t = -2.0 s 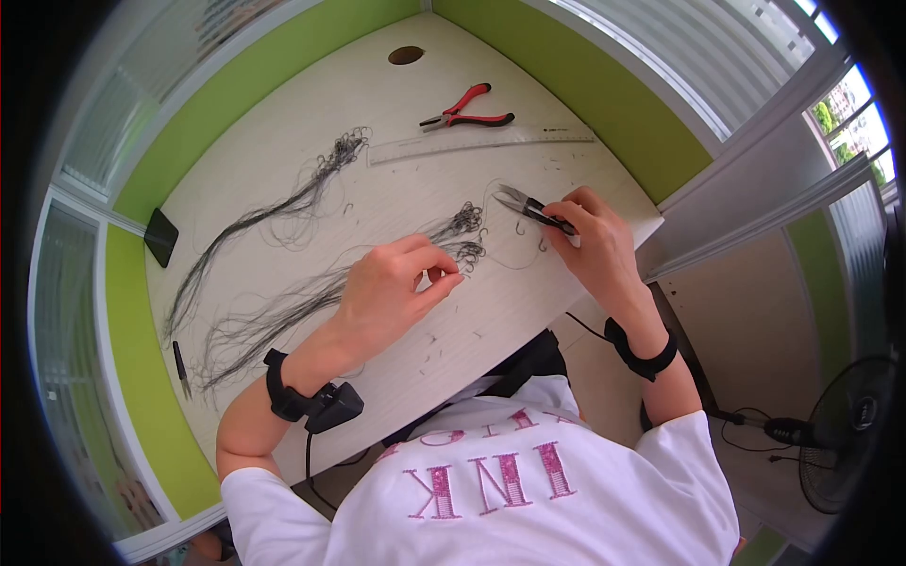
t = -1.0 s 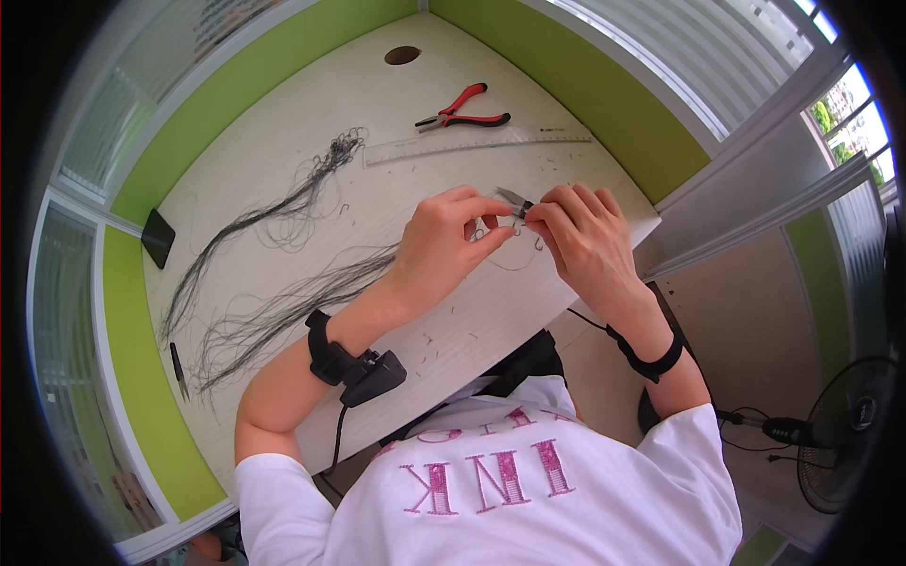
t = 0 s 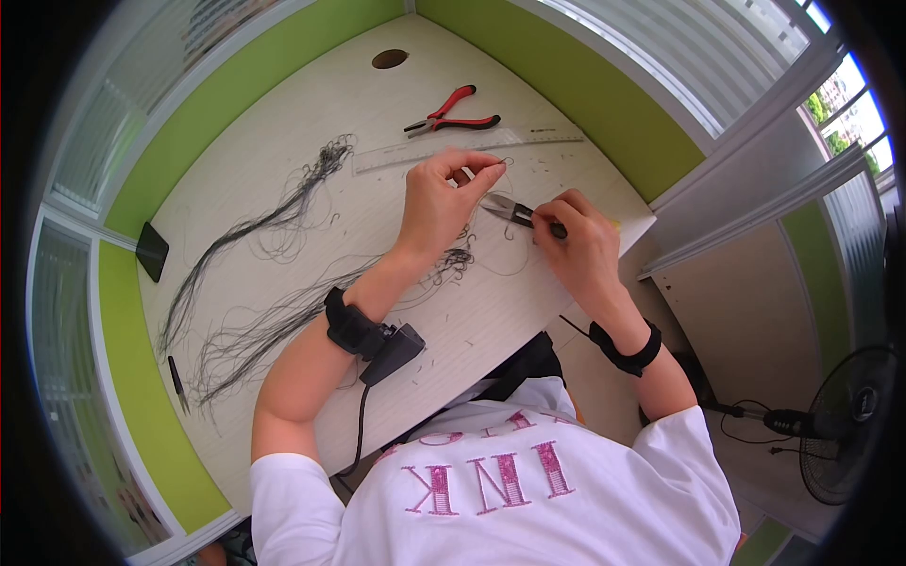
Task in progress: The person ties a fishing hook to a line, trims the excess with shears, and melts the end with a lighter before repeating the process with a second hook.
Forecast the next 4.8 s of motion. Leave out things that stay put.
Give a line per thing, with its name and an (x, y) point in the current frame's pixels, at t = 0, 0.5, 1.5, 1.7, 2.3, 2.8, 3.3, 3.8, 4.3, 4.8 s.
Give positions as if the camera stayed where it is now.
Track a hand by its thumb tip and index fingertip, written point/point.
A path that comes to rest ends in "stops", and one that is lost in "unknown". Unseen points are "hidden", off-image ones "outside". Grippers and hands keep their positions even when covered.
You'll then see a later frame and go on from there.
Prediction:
single fishing line with hook: (505, 166) (516, 181) (517, 188) (521, 189) (512, 205) (516, 210) (496, 186) (506, 214) (496, 220) (503, 210)
left hand: (500, 170)/(496, 168) (510, 186)/(509, 186) (508, 192)/(509, 194) (512, 193)/(515, 194) (505, 205)/(505, 205) (508, 210)/(510, 215) (490, 189)/(490, 193) (494, 208)/(496, 217) (488, 200)/(493, 206) (495, 206)/(498, 208)
right hand: (543, 220)/(543, 218) (527, 208)/(527, 201) (528, 230)/(536, 211) (511, 243)/(518, 221) (532, 230)/(533, 216) (538, 216)/(533, 208) (531, 228)/(537, 222) (523, 214)/(531, 213) (508, 233)/(515, 231) (522, 217)/(523, 201)

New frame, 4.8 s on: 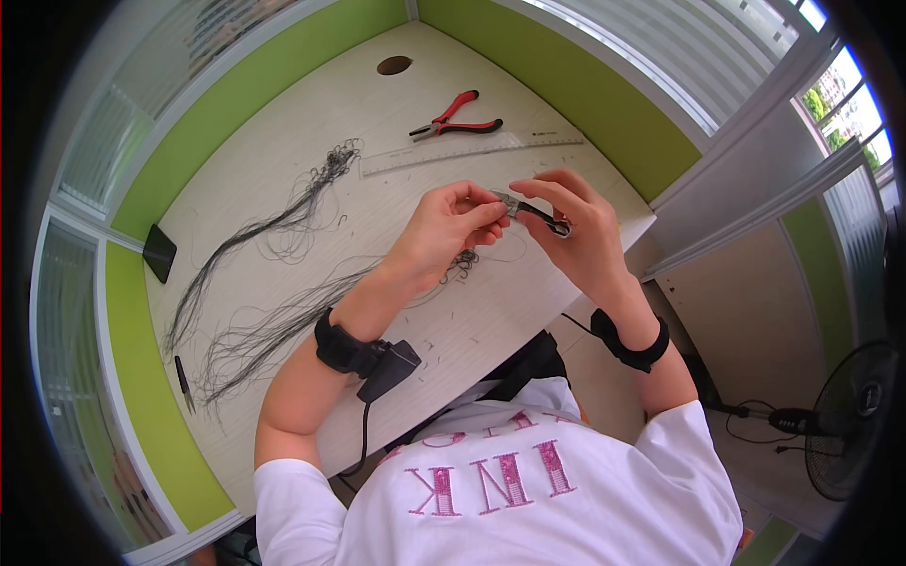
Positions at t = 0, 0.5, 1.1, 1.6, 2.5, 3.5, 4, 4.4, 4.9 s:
single fishing line with hook: (507, 209) (509, 213) (514, 213) (506, 213) (542, 214) (557, 201) (556, 201) (569, 200) (653, 227)
left hand: (499, 205)/(502, 208) (503, 209)/(508, 213) (504, 216)/(509, 215) (507, 221)/(511, 223) (353, 349)/(311, 279) (269, 388)/(269, 371) (300, 362)/(281, 331) (322, 308)/(317, 293) (319, 302)/(314, 299)
right hand: (526, 216)/(526, 199) (526, 216)/(524, 212) (529, 212)/(530, 210) (525, 222)/(524, 215) (552, 213)/(558, 208) (565, 201)/(572, 194) (565, 203)/(569, 195) (579, 204)/(583, 196) (661, 229)/(667, 220)

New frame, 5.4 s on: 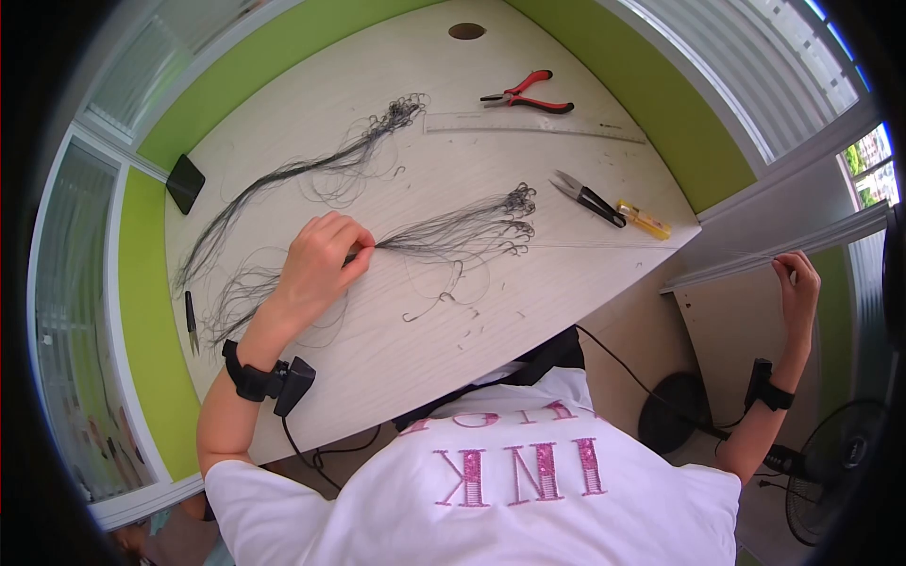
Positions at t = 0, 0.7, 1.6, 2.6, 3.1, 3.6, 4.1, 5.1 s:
single fishing line with hook: (773, 259) (553, 375) (527, 302) (515, 307) (520, 310) (552, 301) (527, 320) (459, 359)
right hand: (778, 264)/(783, 264) (569, 372)/(576, 366) (546, 302)/(544, 296) (531, 304)/(529, 296) (533, 307)/(535, 301) (568, 298)/(568, 291) (544, 318)/(544, 312) (489, 352)/(473, 339)

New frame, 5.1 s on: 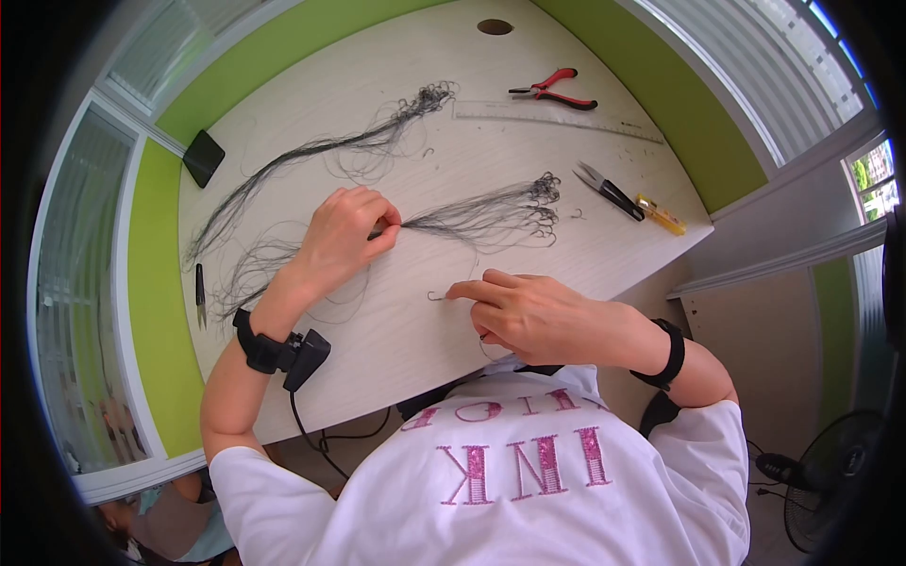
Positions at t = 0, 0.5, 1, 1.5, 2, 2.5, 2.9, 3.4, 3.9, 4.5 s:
single fishing line with hook: (481, 338) (527, 320) (539, 299) (558, 294) (571, 265) (587, 204) (557, 196) hidden hidden hidden
single fishing line with hook: (578, 214) (578, 214) (578, 214) (578, 214) (578, 214) (578, 214) (578, 214) (578, 214) (578, 215) (643, 217)
right hand: (512, 332)/(496, 319) (539, 318)/(542, 309) (551, 299)/(556, 289) (568, 294)/(576, 285) (585, 263)/(595, 258) (596, 203)/(600, 200) (570, 195)/(572, 193) (575, 198)/(575, 192) (590, 215)/(592, 213) (663, 222)/(661, 217)

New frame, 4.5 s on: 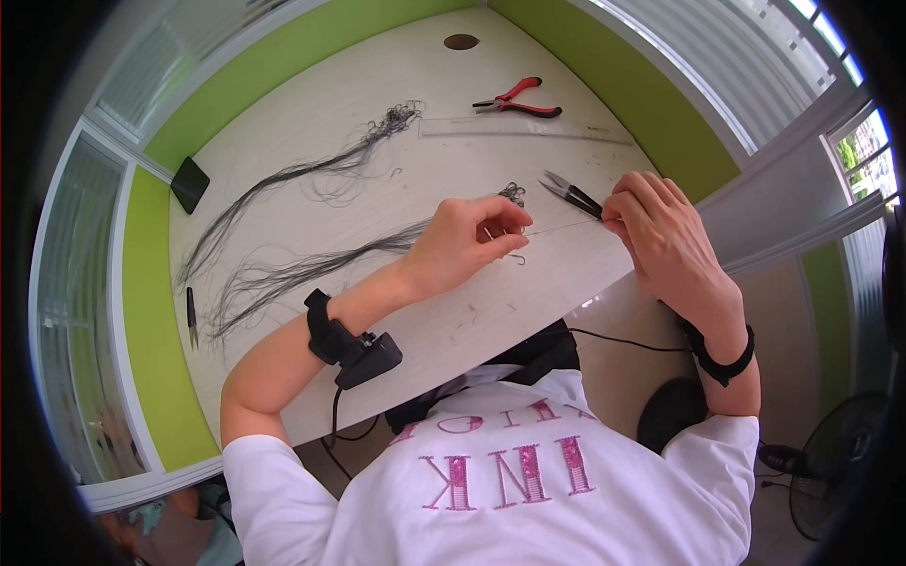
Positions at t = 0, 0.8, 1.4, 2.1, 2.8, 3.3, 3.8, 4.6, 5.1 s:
bundle of black fishing lines with hooks: (368, 248) (368, 248) (368, 248) (368, 248) (361, 252) (363, 250) (371, 236) (369, 241) (346, 240)
single fishing line with hook: (602, 219) (817, 189) (512, 211) hidden hidden hidden hidden hidden hidden
left hand: (519, 240)/(525, 224) (320, 250)/(325, 242) (225, 306)/(225, 298) (299, 338)/(299, 329) (302, 309)/(294, 263) (319, 279)/(311, 254) (241, 300)/(237, 297) (227, 310)/(225, 307) (216, 311)/(213, 307)
right hand: (623, 223)/(619, 217) (828, 202)/(828, 193) (529, 209)/(529, 206) (501, 259)/(484, 236) (500, 212)/(495, 197) (511, 194)/(517, 193) (499, 181)/(503, 179) (498, 178)/(502, 177) (485, 175)/(487, 173)

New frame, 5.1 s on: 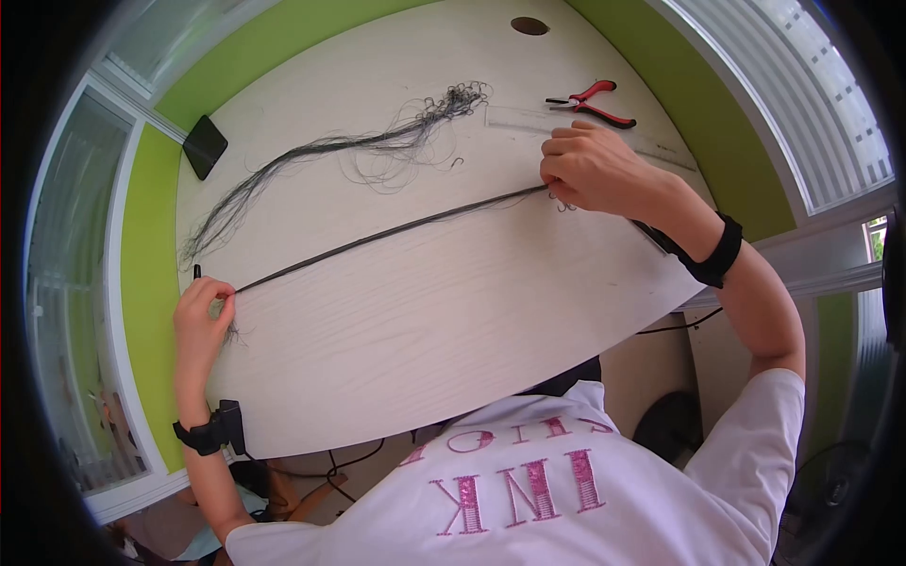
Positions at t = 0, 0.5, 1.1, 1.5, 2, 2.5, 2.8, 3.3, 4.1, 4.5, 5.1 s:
tangled bundle of black fishing lines with hooks: (319, 146) (319, 146) (319, 146) (319, 146) (318, 145) (316, 131) (315, 121) (303, 119) (296, 116) (293, 117) (406, 273)
single fishing hook on thin line: (457, 161) (457, 161) (457, 161) (457, 161) (457, 161) (457, 161) (457, 161) (457, 161) (549, 121) (846, 227) (602, 405)
left hand: (228, 300)/(225, 296) (229, 258)/(220, 243) (313, 170)/(321, 136) (311, 169)/(315, 136) (309, 151)/(308, 143) (306, 135)/(305, 132) (306, 125)/(305, 121) (292, 125)/(291, 121) (286, 122)/(284, 121) (283, 126)/(282, 119) (581, 420)/(591, 400)
right hand: (559, 183)/(563, 182) (571, 157)/(573, 159) (572, 175)/(575, 167) (578, 174)/(577, 165) (521, 101)/(523, 103) (437, 88)/(438, 86) (447, 92)/(448, 86) (434, 117)/(438, 115) (568, 124)/(574, 120) (851, 237)/(854, 240) (627, 406)/(642, 412)

